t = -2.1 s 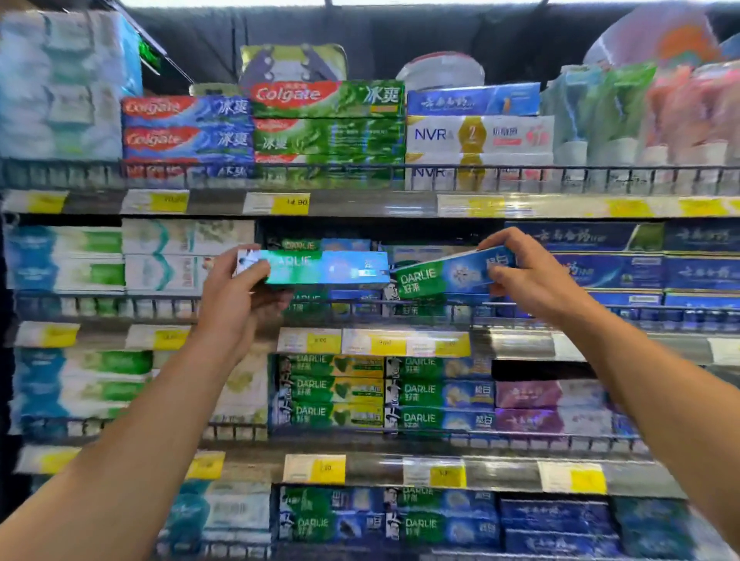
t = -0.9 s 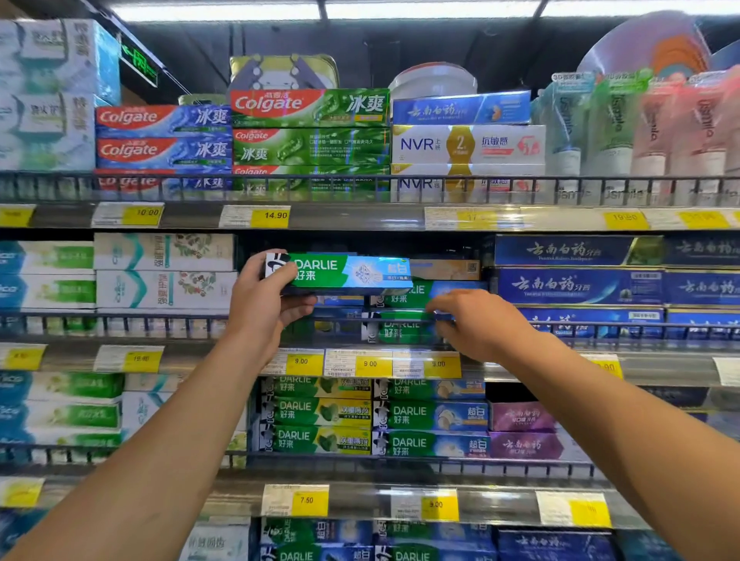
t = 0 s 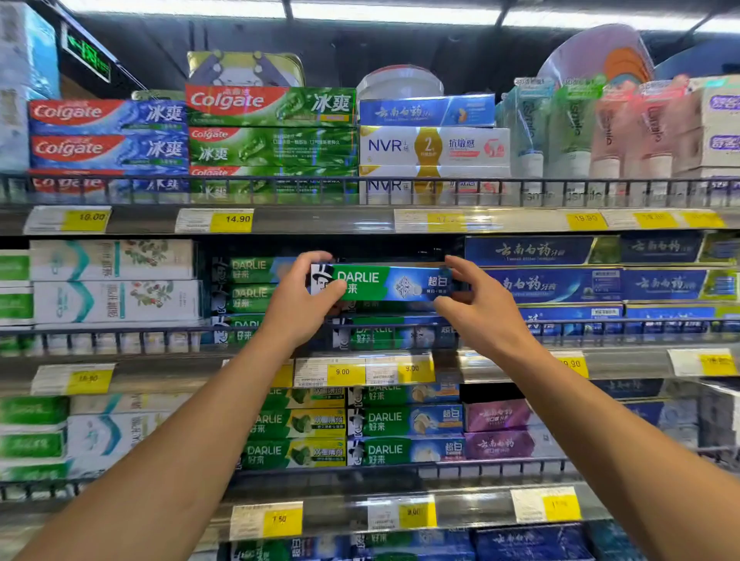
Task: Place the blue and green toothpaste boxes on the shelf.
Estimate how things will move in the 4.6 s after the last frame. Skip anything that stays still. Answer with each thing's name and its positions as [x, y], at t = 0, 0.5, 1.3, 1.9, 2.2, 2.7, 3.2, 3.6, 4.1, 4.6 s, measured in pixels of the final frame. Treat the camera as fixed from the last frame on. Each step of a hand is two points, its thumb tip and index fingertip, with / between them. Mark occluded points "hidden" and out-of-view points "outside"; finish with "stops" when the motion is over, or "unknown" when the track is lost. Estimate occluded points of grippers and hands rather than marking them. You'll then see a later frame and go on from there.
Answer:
green and blue Darlie toothpaste box: [380, 282] [392, 301] [396, 300] [397, 301] [399, 301] [399, 301] [401, 301] [400, 303] [400, 303] hidden
left hand: [340, 278]/[333, 256] [349, 301]/[331, 275] [352, 297]/[334, 272] [348, 305]/[333, 269] [346, 299]/[332, 269] [344, 298]/[335, 271] [347, 300]/[339, 274] [356, 293]/[348, 266] outside outside
right hand: [437, 296]/[443, 250] [447, 321]/[454, 272] [444, 323]/[456, 273] [446, 328]/[458, 273] [447, 326]/[459, 272] [448, 327]/[460, 272] [451, 328]/[461, 274] [458, 341]/[472, 288] outside outside

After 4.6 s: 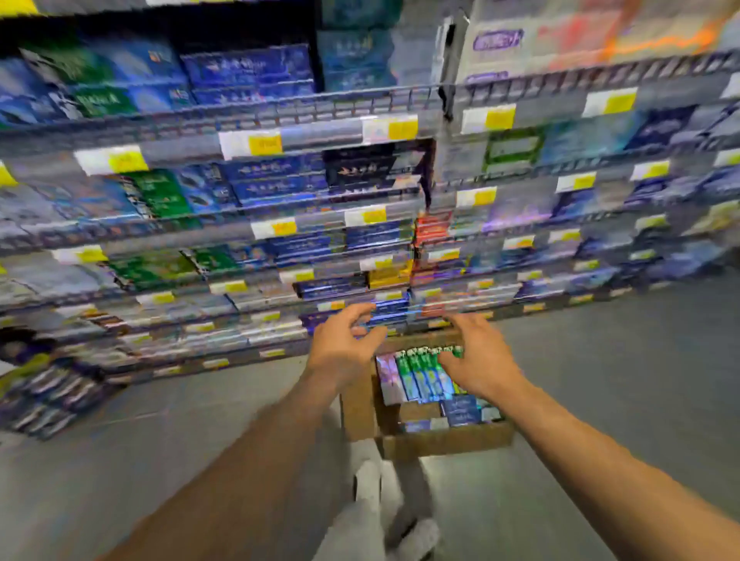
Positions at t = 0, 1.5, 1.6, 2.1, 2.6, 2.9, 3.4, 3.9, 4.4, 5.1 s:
green and blue Darlie toothpaste box: [474, 356] [474, 356] [474, 356] [468, 361] [445, 380] [432, 363] [406, 331] [292, 256] outside hidden
left hand: [386, 329]/[377, 308] [453, 370]/[449, 365] [453, 372]/[451, 369] [450, 368]/[444, 363] [427, 382]/[425, 374] [407, 368]/[407, 359] [369, 339]/[363, 323] [215, 275]/[200, 238] outside unknown
right hand: [439, 357]/[447, 321] [471, 394]/[479, 371] [471, 394]/[475, 373] [472, 388]/[478, 371] [460, 406]/[452, 384] [450, 372]/[452, 361] [436, 336]/[441, 319] [352, 256]/[365, 216] outside unknown

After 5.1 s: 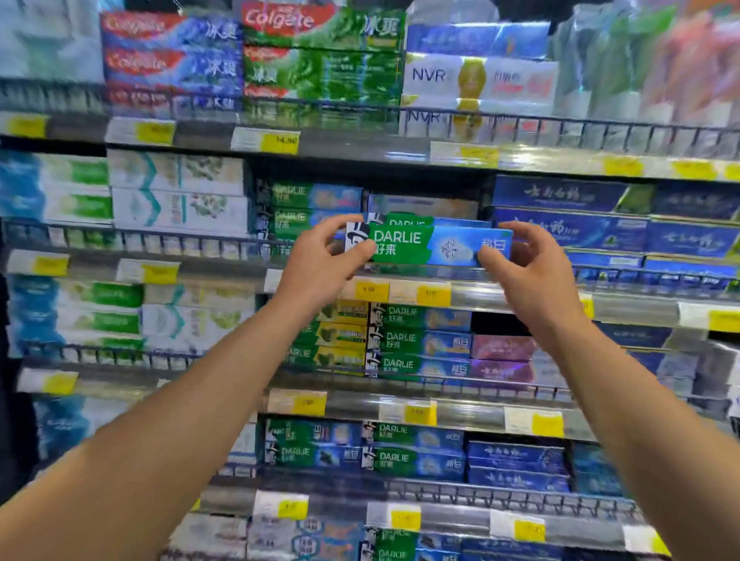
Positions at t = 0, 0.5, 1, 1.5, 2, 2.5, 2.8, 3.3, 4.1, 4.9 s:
green and blue Darlie toothpaste box: [429, 244] [432, 194] [426, 203] [425, 202] [425, 201] [423, 201] [423, 201] hidden hidden hidden
left hand: [373, 241]/[366, 216] [385, 187]/[368, 164] [386, 196]/[367, 178] [388, 197]/[368, 178] [388, 196]/[369, 179] [377, 264]/[364, 236] [426, 408]/[414, 374] outside outside outside
right hand: [479, 248]/[493, 229] [477, 193]/[499, 175] [466, 215]/[482, 187] [465, 215]/[480, 187] [459, 219]/[475, 187] [437, 295]/[457, 261] [464, 442]/[485, 403] outside outside outside

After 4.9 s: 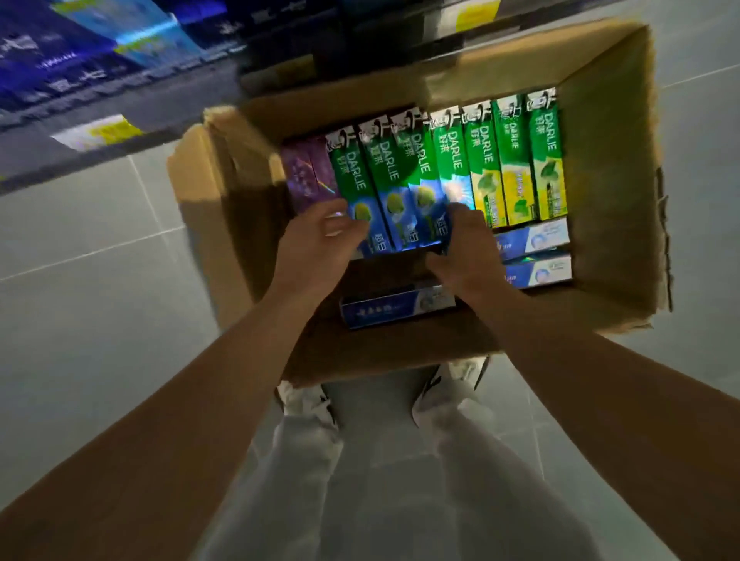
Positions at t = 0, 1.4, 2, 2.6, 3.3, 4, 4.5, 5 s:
green and blue Darlie toothpaste box with lime picture: [358, 192] [302, 185] [295, 200] [65, 332] hidden hidden hidden hidden
green and blue Darlie toothpaste box with lime picture: [421, 178] [421, 178] [431, 191] hidden hidden hidden hidden hidden
left hand: [364, 222]/[353, 209] [270, 188]/[255, 171] [264, 204]/[247, 190] unknown
right hand: [430, 257]/[448, 214] [397, 253]/[423, 200] [436, 233]/[467, 207] unknown

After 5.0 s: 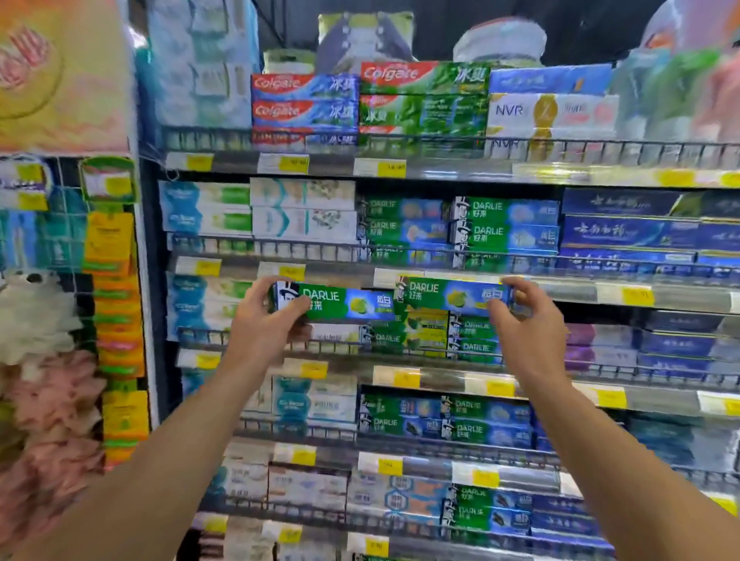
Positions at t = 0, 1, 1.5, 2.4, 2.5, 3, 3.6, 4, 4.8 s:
green and blue Darlie toothpaste box with lime picture: [335, 303] [318, 208] [331, 213] [400, 207] [407, 206] [415, 212] [412, 211] stops
green and blue Darlie toothpaste box with lime picture: [453, 295] [411, 230] [409, 236] stops
left hand: [306, 297]/[292, 282] [286, 201]/[280, 197] [300, 202]/[292, 195] [370, 205]/[368, 189] [377, 202]/[376, 187] [385, 214]/[384, 194] [430, 240]/[421, 195] [431, 239]/[417, 197] [428, 239]/[415, 197]
right hand: [494, 297]/[500, 280] [445, 218]/[448, 206] [448, 238]/[447, 216] [458, 239]/[455, 217] [462, 243]/[461, 220] [459, 234]/[466, 208] [474, 230]/[490, 189] [466, 234]/[482, 192] [491, 245]/[493, 230]

